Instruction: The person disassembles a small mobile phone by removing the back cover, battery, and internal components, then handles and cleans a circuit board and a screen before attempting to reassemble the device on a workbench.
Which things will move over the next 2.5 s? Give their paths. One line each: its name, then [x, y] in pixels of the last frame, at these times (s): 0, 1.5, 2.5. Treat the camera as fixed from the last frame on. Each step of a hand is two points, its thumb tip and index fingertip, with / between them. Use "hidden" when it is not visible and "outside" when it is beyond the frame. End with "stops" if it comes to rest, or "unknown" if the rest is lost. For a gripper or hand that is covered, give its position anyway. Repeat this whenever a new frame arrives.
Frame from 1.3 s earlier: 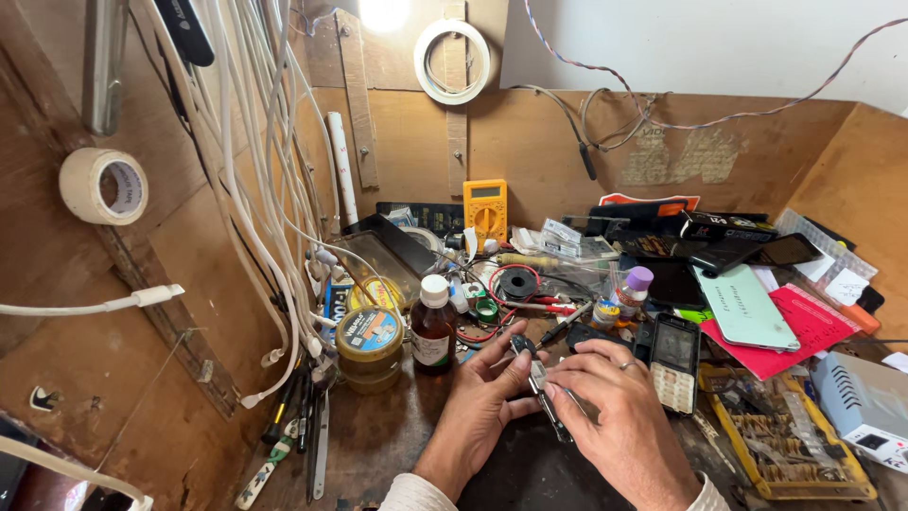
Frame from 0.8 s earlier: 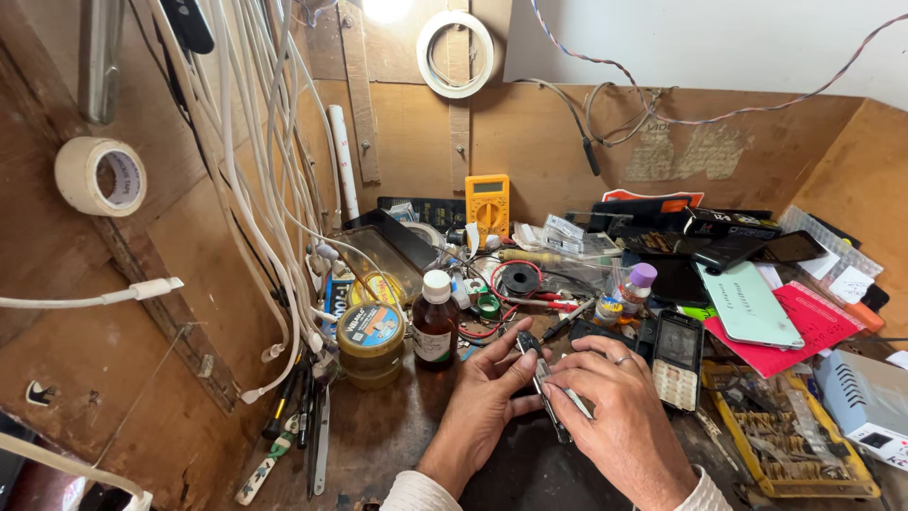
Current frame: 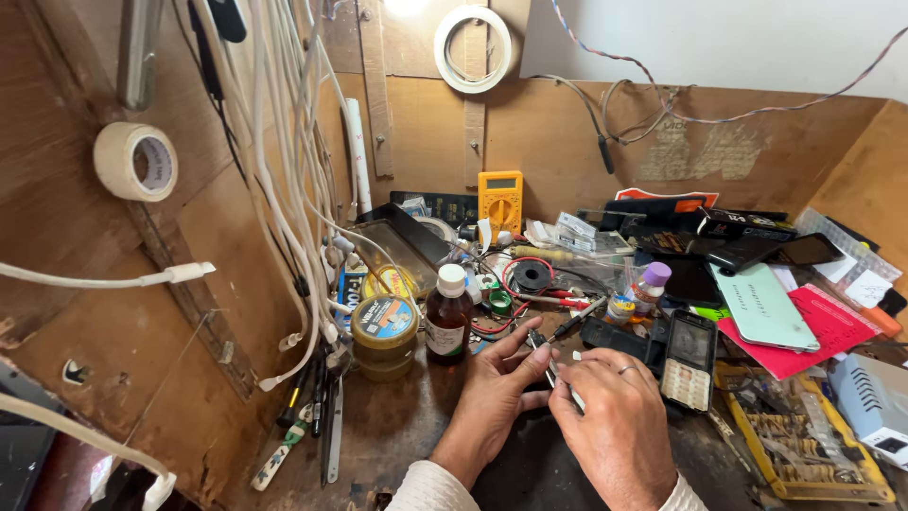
small silver metal shield: hidden [603, 370] [640, 332]
left hand: [544, 352]/[539, 319] [528, 347]/[548, 339] [531, 350]/[542, 341]
right hand: [560, 385]/[566, 372] [617, 381]/[613, 367] [634, 389]/[655, 365]

